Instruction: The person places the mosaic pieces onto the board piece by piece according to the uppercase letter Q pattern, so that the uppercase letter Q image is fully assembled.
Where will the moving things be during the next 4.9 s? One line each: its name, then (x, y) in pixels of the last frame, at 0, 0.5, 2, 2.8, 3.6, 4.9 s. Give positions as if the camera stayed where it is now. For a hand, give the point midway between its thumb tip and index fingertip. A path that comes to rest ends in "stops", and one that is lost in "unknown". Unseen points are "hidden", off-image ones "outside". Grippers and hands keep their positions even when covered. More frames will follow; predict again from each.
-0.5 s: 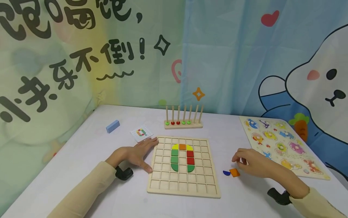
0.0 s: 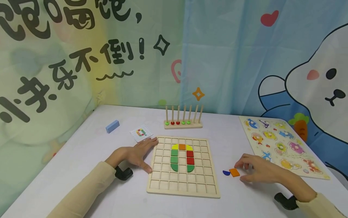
orange square mosaic piece: (234, 173) (236, 171) (189, 166) (182, 168) stops
right hand: (238, 172) (239, 170) (197, 165) (189, 167) (188, 168) (229, 174)

